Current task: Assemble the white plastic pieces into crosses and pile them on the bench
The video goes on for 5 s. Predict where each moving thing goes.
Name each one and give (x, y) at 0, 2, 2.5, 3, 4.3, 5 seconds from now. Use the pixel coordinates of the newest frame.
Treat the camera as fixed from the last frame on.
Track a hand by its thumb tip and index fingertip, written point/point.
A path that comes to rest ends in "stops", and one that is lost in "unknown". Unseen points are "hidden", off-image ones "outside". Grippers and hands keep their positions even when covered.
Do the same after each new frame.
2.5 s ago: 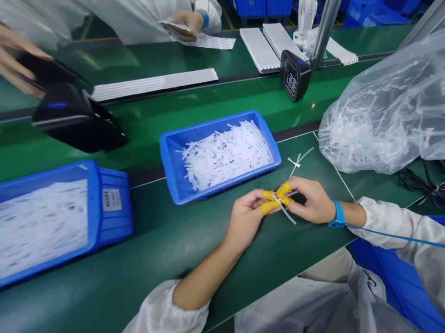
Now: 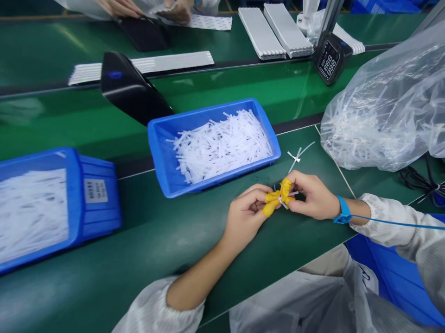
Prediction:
white plastic cross: (282, 200) (276, 191) (164, 177) (170, 172) (174, 184) (171, 183)
left hand: (284, 207)/(275, 207) (55, 204)/(82, 197) (63, 218)/(74, 202) (71, 218)/(65, 207) (154, 190)/(141, 188) (162, 190)/(141, 187)
right hand: (285, 202)/(286, 195) (281, 193)/(277, 191) (153, 182)/(171, 167) (166, 181)/(165, 162) (175, 192)/(159, 178) (177, 183)/(166, 172)

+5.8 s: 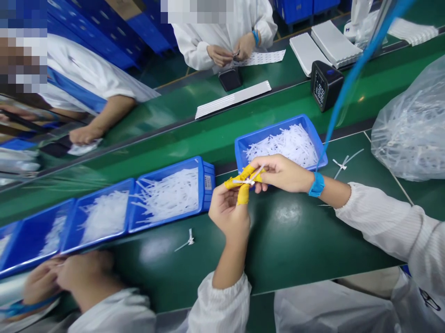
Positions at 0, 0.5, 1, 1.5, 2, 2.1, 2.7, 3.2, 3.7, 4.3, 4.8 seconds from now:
white plastic cross: (250, 181) (247, 174) (247, 176) (247, 180) (247, 180) (246, 180) (245, 180) (247, 182) (339, 106) (328, 135) hidden
left hand: (246, 185)/(235, 182) (238, 181)/(233, 179) (242, 182)/(233, 177) (248, 184)/(231, 181) (248, 185)/(233, 185) (248, 184)/(233, 186) (245, 184)/(230, 181) (248, 185)/(234, 184) (203, 238)/(197, 232) (351, 220)/(355, 216) (353, 219)/(360, 214)
right hand: (251, 182)/(245, 180) (247, 179)/(245, 174) (249, 181)/(246, 172) (248, 184)/(247, 176) (249, 186)/(248, 178) (250, 186)/(249, 179) (248, 186)/(247, 179) (251, 187)/(249, 181) (341, 99)/(333, 99) (337, 137)/(332, 138) (294, 147)/(289, 150)

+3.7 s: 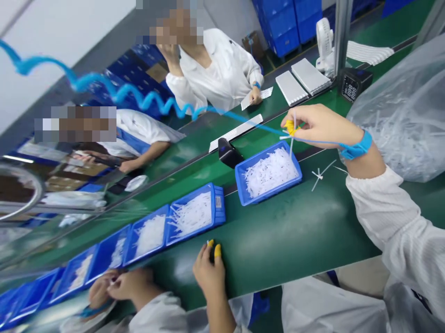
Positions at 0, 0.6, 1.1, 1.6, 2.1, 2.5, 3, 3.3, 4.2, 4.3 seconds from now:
white plastic cross: (292, 138) (303, 153) hidden hidden hidden (315, 165) stops
left hand: (217, 248)/(213, 243) (330, 222)/(336, 218) (333, 221)/(340, 216) (329, 215)/(334, 210) (324, 210)/(328, 201) (324, 211)/(322, 203) (323, 212)/(321, 207) (321, 211)/(320, 207) (318, 208)/(317, 207) (318, 207)/(317, 206)
right hand: (290, 134)/(288, 134) (310, 154)/(308, 154) (276, 166)/(275, 169) (278, 172)/(278, 171) (283, 177)/(278, 173) (331, 205)/(333, 198) (331, 210)/(330, 209) (330, 207)/(330, 208) (328, 209)/(331, 210) (329, 208)/(330, 212)

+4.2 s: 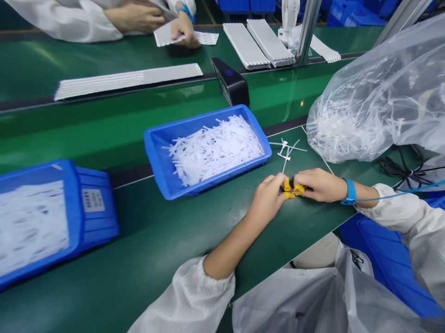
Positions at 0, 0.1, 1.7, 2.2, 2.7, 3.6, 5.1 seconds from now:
white plastic cross: (292, 191) (290, 191) (293, 186) (292, 186) (291, 186) (297, 194) (301, 198)
right hand: (298, 192)/(301, 193) (298, 191)/(299, 194) (288, 190)/(296, 183) unknown

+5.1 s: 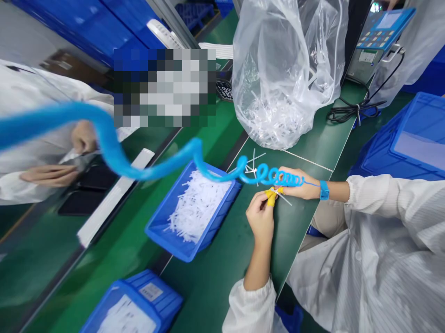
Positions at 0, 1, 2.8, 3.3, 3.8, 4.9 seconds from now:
white plastic cross: (278, 192) (278, 191) (269, 190) (274, 186) (274, 180) (246, 192)
thin white plastic tube: hidden hidden hidden hidden (141, 289) (239, 198)
right hand: (275, 194)/(277, 184) (278, 191)/(275, 181) (274, 188)/(275, 177) (273, 185)/(273, 178) (273, 183)/(267, 176) (246, 197)/(240, 194)

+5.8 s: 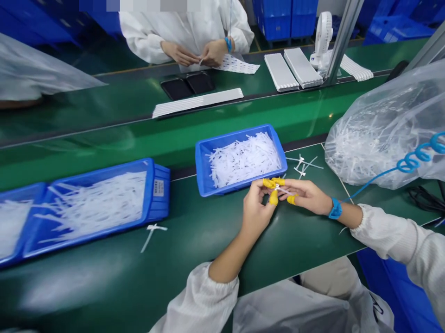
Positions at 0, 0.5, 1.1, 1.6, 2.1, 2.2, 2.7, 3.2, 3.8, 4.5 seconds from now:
right hand: (287, 200)/(274, 183) (285, 192)/(278, 185) (284, 194)/(278, 187) (286, 192)/(280, 192) (286, 190)/(279, 186) (287, 191)/(280, 189) (287, 191)/(281, 195) (287, 191)/(278, 185) (287, 192)/(279, 194) (285, 192)/(277, 185)

